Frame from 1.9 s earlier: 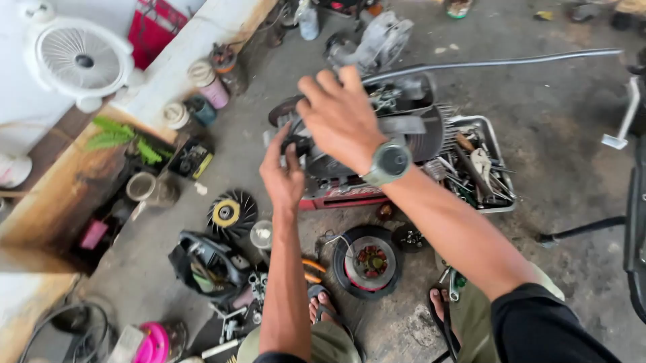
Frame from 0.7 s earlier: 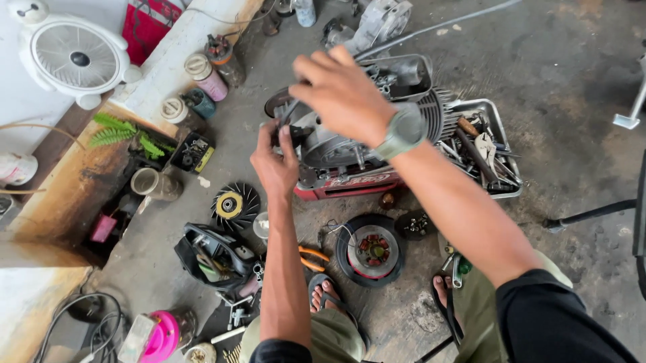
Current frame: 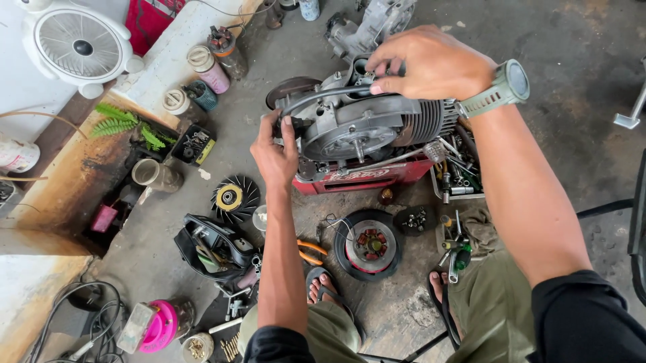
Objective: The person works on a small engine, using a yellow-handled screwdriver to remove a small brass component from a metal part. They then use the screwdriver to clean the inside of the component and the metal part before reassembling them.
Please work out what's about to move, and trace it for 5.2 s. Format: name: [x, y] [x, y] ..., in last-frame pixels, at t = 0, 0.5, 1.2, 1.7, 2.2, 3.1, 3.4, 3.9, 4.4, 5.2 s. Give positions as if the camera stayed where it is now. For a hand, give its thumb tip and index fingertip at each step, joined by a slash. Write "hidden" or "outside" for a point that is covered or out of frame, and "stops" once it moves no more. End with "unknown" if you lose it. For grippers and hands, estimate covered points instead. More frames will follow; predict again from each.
yellow and black screwdriver: hidden hidden hidden hidden hidden [417, 203] [468, 17] outside outside [397, 3]
black ignition cable: [365, 89] [369, 67] [380, 110] stops
left hand: [287, 119]/[285, 115] [287, 120]/[284, 116] [423, 203]/[414, 196] [395, 216]/[402, 207] [377, 205]/[377, 195] [351, 148]/[350, 139] [327, 77]/[333, 60] [377, 51]/[377, 47] [374, 57]/[375, 51] [374, 55]/[377, 53]
right hand: [374, 85]/[371, 70] [372, 64]/[370, 58] [459, 192]/[456, 187] [459, 241]/[461, 236] [410, 250]/[410, 237] [430, 197]/[424, 173] outside outside outside outside

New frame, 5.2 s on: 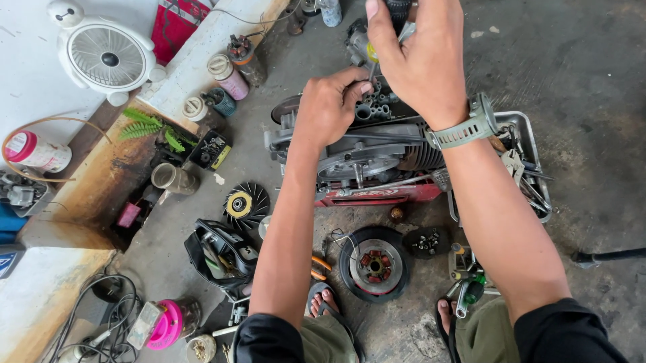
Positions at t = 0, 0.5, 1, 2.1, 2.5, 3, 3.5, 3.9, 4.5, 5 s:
yellow and black screwdriver: [378, 42] hidden hidden [384, 35] [378, 35] [367, 34] [377, 32] [376, 35] [375, 34] [382, 37]

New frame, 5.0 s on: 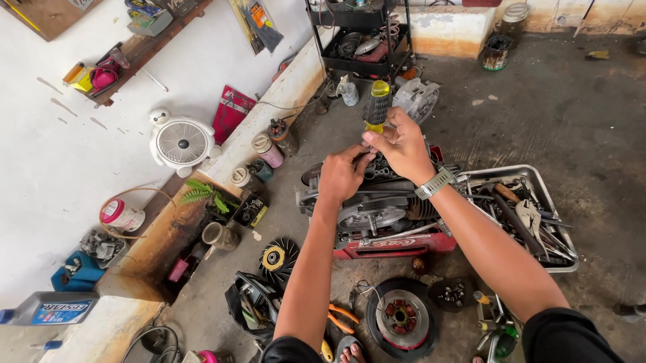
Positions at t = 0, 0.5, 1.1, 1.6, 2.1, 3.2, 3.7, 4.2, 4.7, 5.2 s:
right hand: [371, 133]/[378, 125] [367, 135]/[372, 128] [366, 138]/[368, 121] [367, 136]/[375, 123] [366, 129]/[365, 130] [368, 135]/[373, 116] [369, 130]/[370, 115] [374, 129]/[371, 107] [375, 128]/[377, 95] [371, 132]/[373, 101]

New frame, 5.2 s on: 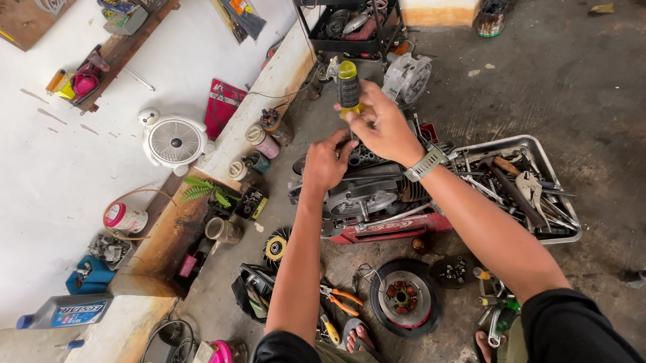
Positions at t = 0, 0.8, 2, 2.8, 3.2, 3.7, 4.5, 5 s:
right hand: [349, 116]/[346, 83] [350, 118]/[345, 88] [344, 125]/[345, 124] [353, 111]/[355, 113] [354, 118]/[356, 120] [348, 119]/[361, 115] [347, 129]/[350, 125] [345, 128]/[349, 125]

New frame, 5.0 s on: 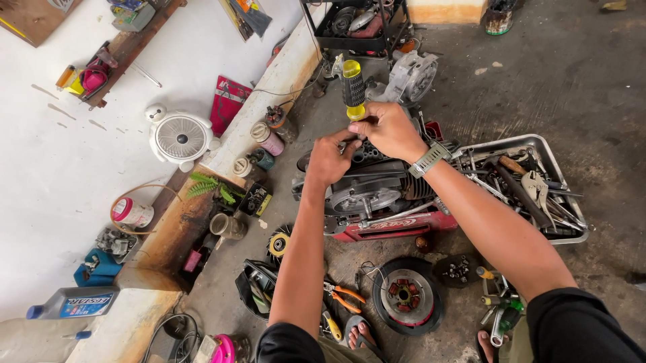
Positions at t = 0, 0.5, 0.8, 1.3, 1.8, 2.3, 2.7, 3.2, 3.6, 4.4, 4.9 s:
yellow and black screwdriver: [355, 105] [354, 106] [353, 104] [357, 102] [384, 87] [445, 112] [421, 140] [421, 140] [408, 148] [419, 135] [429, 131]
left hand: [355, 143]/[360, 138] [358, 143]/[360, 139] [356, 142]/[360, 136] [351, 144]/[361, 135] [357, 148]/[362, 143] [356, 147]/[360, 143] [358, 145]/[361, 139] [358, 145]/[361, 140] [357, 147]/[359, 143] [360, 148]/[360, 142] [335, 128]/[337, 123]
right hand: [348, 124]/[352, 121] [350, 124]/[353, 118] [351, 122]/[350, 122] [355, 121]/[352, 122] [382, 109]/[375, 111] [424, 129]/[419, 120] [405, 146]/[398, 137] [403, 142]/[399, 134] [390, 146]/[387, 144] [400, 139]/[391, 135] [405, 135]/[396, 134]

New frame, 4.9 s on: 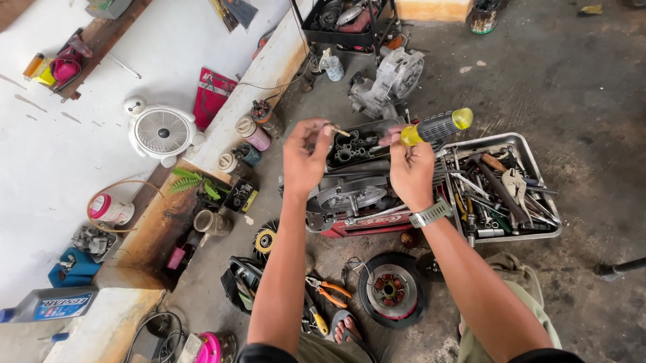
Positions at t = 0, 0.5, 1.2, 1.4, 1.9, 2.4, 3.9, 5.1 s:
yellow and black screwdriver: [419, 133] [414, 167] [424, 159] [432, 141] [421, 142] [414, 144] [394, 257] [384, 262]
long brass carburetor jet: [340, 131] [350, 154] [369, 154] [382, 142] [378, 144] [374, 147] [374, 272] [369, 288]
left hand: [324, 127]/[327, 122] [336, 151]/[343, 145] [331, 155]/[339, 145] [336, 147]/[338, 137] [346, 144]/[341, 141] [345, 144]/[344, 139] [357, 280]/[357, 269] [358, 274]/[356, 262]
right hand: [395, 136]/[387, 136] [371, 167]/[372, 151] [382, 159]/[385, 152] [397, 147]/[401, 143] [391, 147]/[391, 146] [385, 148]/[384, 148] [376, 278]/[362, 258] [370, 284]/[361, 267]

